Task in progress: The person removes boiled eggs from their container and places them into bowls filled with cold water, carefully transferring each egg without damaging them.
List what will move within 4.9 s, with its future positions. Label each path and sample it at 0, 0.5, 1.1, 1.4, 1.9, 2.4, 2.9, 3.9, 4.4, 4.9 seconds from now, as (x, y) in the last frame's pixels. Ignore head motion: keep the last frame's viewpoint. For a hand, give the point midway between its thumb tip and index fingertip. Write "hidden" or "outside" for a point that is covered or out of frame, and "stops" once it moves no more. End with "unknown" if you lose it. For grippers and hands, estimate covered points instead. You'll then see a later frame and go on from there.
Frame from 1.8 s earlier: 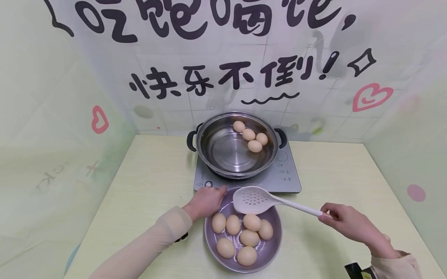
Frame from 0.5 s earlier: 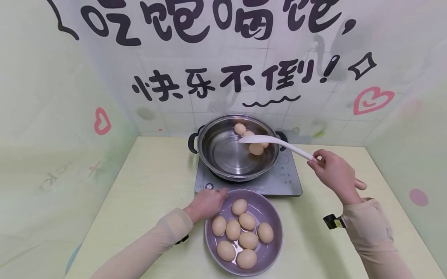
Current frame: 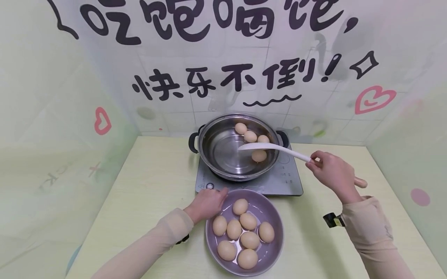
white slotted spoon: (275, 146) (274, 158) (266, 162) (260, 162) (259, 164) (263, 162) (281, 175) (295, 205) (291, 205) (294, 195)
light brown egg: (259, 156) (257, 166) (243, 170) (237, 169) (232, 167) (234, 160) (251, 175) (267, 209) (258, 231) (264, 244)
right hand: (303, 163) (305, 168) (294, 173) (290, 173) (288, 177) (293, 177) (318, 195) (333, 230) (330, 227) (333, 218)

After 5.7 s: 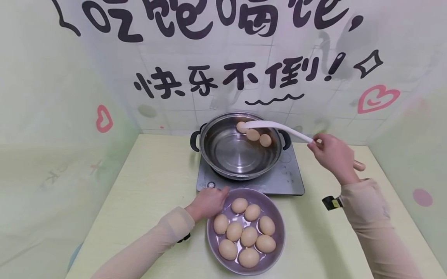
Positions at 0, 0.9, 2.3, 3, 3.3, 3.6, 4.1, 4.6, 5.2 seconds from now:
white slotted spoon: (277, 126) (269, 138) (264, 162) (262, 164) (261, 164) (266, 162) (275, 182) (277, 206) (272, 200)
light brown egg: (253, 135) (251, 148) (243, 169) (234, 166) (233, 163) (239, 163) (247, 185) (248, 211) (251, 220)
right hand: (305, 143) (295, 152) (293, 172) (292, 175) (292, 176) (299, 177) (312, 199) (312, 222) (310, 217)

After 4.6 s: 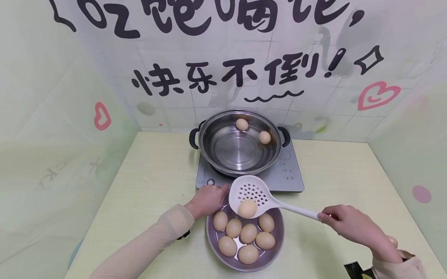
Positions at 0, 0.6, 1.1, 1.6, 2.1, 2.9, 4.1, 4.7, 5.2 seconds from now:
white slotted spoon: (276, 204) (272, 198) (276, 183) (282, 133) (277, 129) (279, 147) (262, 159) (258, 159) (275, 161)
light brown egg: (247, 208) (250, 218) stops
light brown egg: (265, 137) (265, 137) (265, 137) (265, 137) (265, 138) (262, 161) (232, 165) (228, 157) (245, 159)
right hand: (311, 220) (309, 214) (316, 204) (315, 153) (303, 140) (306, 149) (291, 166) (289, 169) (310, 178)

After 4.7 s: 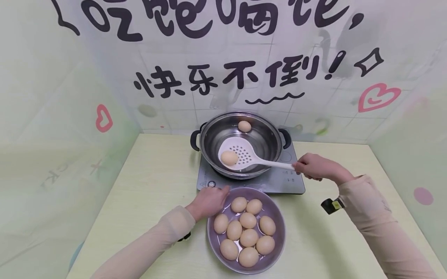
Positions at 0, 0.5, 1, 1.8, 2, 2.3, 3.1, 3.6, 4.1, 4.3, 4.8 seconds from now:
white slotted spoon: (259, 160) (276, 162) (288, 195) (267, 198) (266, 195) (268, 193) (267, 120) (264, 123) (258, 133) (255, 138) (256, 152)
light brown egg: (229, 158) (246, 160) (254, 193) (242, 219) (244, 225) stops
light brown egg: (244, 126) (244, 126) (244, 126) (244, 126) (244, 126) (244, 126) (244, 126) (244, 127) (242, 139) (239, 145) (232, 163)
right hand: (290, 171) (311, 180) (328, 212) (306, 220) (305, 217) (309, 216) (293, 142) (285, 142) (283, 150) (283, 154) (283, 166)

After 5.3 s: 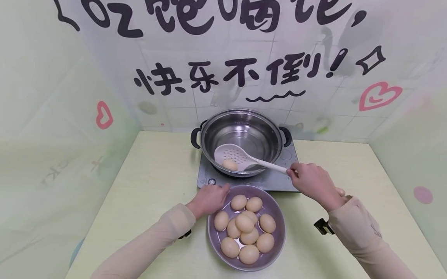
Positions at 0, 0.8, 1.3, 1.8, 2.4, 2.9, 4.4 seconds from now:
white slotted spoon: (253, 160) (256, 160) (273, 162) (293, 188) (294, 202) (294, 195) hidden
light brown egg: (230, 165) (229, 160) (244, 160) (260, 187) (263, 211) (261, 226) (261, 226)
right hand: (284, 174) (287, 172) (309, 179) (332, 210) (335, 225) (337, 220) unknown

